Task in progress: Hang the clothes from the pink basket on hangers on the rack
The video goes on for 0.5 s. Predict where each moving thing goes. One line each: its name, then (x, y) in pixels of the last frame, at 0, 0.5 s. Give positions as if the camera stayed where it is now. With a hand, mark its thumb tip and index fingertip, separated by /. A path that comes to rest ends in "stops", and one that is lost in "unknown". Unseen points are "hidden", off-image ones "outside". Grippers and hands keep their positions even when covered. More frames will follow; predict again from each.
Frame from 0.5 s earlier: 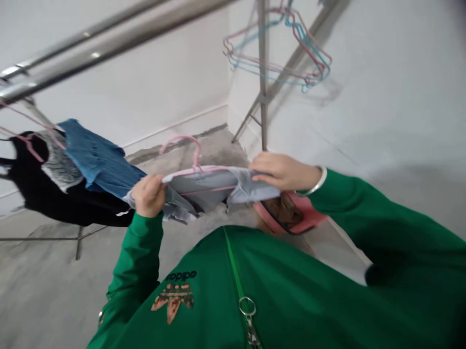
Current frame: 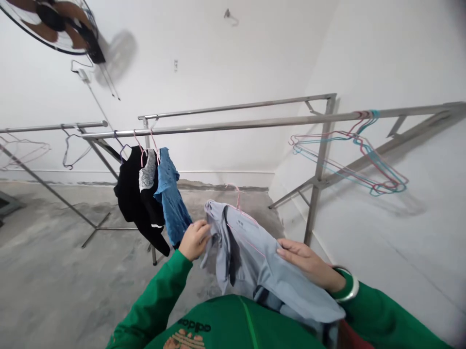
light grey shirt: (255, 267) (210, 212)
pink hanger: (239, 213) (193, 146)
left hand: (210, 235)/(213, 229) (198, 279)/(202, 276)
right hand: (275, 250)/(273, 256) (204, 175)/(207, 180)

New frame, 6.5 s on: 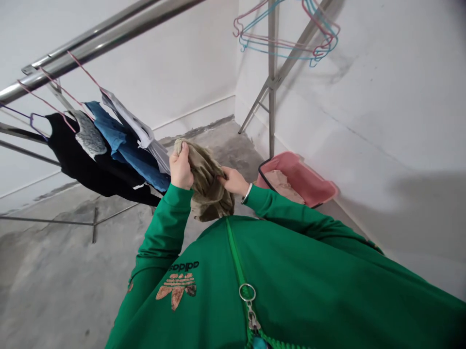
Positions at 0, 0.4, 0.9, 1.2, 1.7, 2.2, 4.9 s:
olive collared shirt: (208, 182) (212, 186) (214, 179) (212, 189) (209, 182) (234, 165) (222, 164)
pink hanger with green tip: (288, 24) (288, 24) (288, 24) (288, 24) (288, 24) (288, 24) (264, 119)
left hand: (185, 140)/(191, 143) (193, 177)/(184, 158) (186, 156)/(191, 142) (191, 149)/(200, 142) (179, 169)/(181, 166) (204, 164)/(201, 166) (203, 143)/(204, 147)
right hand: (219, 177)/(217, 176) (219, 155)/(209, 156) (228, 163)/(222, 149) (209, 174)/(214, 164) (240, 149)/(230, 143) (252, 137)/(241, 137) (267, 119)/(270, 132)

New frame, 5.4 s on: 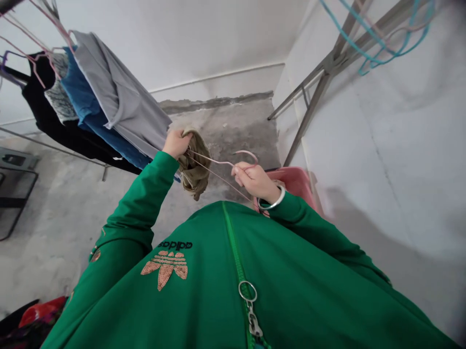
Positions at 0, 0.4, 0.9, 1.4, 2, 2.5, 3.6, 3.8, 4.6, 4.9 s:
olive collared shirt: (194, 165) (219, 169) (224, 158) (204, 165) (217, 170) (214, 171) (220, 166) (223, 170) (220, 163) (212, 160)
pink hanger with green tip: (232, 176) (234, 152) (234, 128) (200, 130) (196, 141) (198, 144) (200, 144) (211, 149) (245, 130) (220, 132)
left hand: (190, 133)/(191, 139) (214, 155)/(220, 146) (208, 134)/(209, 134) (185, 131)/(183, 126) (187, 146)/(190, 137) (185, 148)/(190, 141) (191, 144)/(197, 141) (205, 149)/(211, 147) (154, 150)/(154, 155) (180, 157)/(175, 135)
right hand: (233, 167)/(233, 179) (226, 152)/(232, 163) (250, 135)/(249, 133) (237, 168)/(232, 161) (257, 158)/(255, 151) (269, 165)/(260, 150) (254, 159)/(249, 159) (250, 159)/(247, 162) (272, 139)/(270, 147) (253, 142)/(250, 150)

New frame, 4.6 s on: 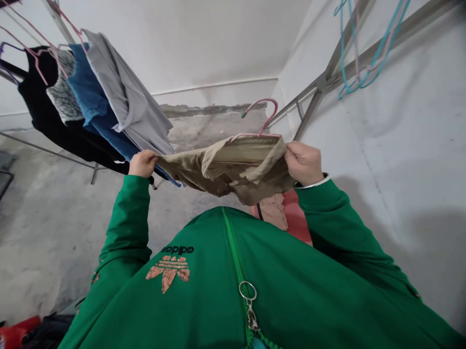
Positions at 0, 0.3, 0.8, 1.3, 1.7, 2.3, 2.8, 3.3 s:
olive collared shirt: (229, 170) (227, 166) (219, 167) (208, 167) (206, 163) (231, 159) (230, 158) (229, 174)
pink hanger with green tip: (258, 139) (239, 139) (221, 137) (202, 130) (202, 126) (230, 107) (229, 106) (226, 135)
left hand: (160, 155)/(159, 159) (192, 163)/(187, 140) (183, 148)/(191, 142) (168, 138)/(168, 120) (166, 134)/(169, 122) (158, 144)/(162, 143) (166, 142)/(167, 128) (169, 139)/(174, 137)
right hand: (284, 148)/(280, 156) (266, 151)/(262, 158) (249, 150)/(250, 159) (251, 154)/(249, 150) (266, 150)/(261, 148) (283, 129)/(277, 134) (284, 131)/(277, 136) (264, 166)/(261, 174)

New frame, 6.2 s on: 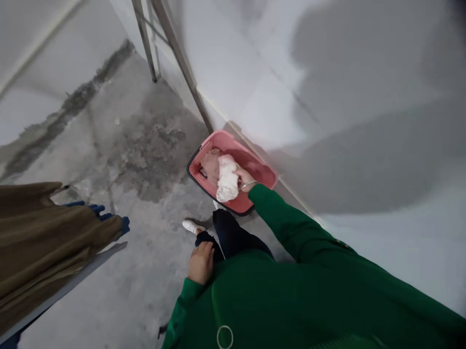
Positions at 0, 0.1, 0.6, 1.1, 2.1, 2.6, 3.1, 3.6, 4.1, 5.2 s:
white lace top: hidden (238, 184) hidden hidden outside (116, 334) (121, 329) (103, 345) (68, 331) (107, 323)

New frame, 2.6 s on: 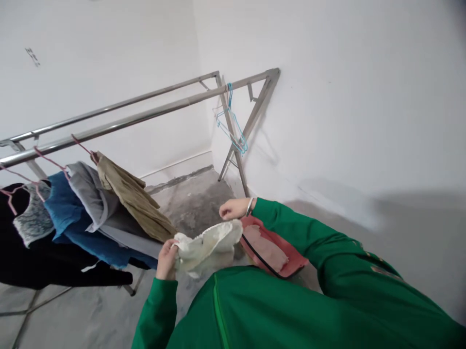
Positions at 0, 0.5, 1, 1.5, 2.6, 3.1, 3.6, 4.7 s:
white lace top: (208, 248) (202, 258) (203, 246) (195, 231) (204, 242) (195, 246) (197, 246) (214, 233)
pale pink hanger: (227, 124) (228, 121) (233, 140) hidden (213, 218) (188, 229) (192, 226) (211, 213)
left hand: (178, 244)/(177, 243) (193, 248)/(190, 258) (185, 228)/(183, 234) (185, 221)/(183, 220) (189, 226)/(189, 225) (169, 236)/(168, 236) (170, 231)/(167, 228) (181, 231)/(176, 223)
right hand: (224, 211)/(222, 212) (237, 131)/(239, 129) (247, 168)/(245, 167) unknown

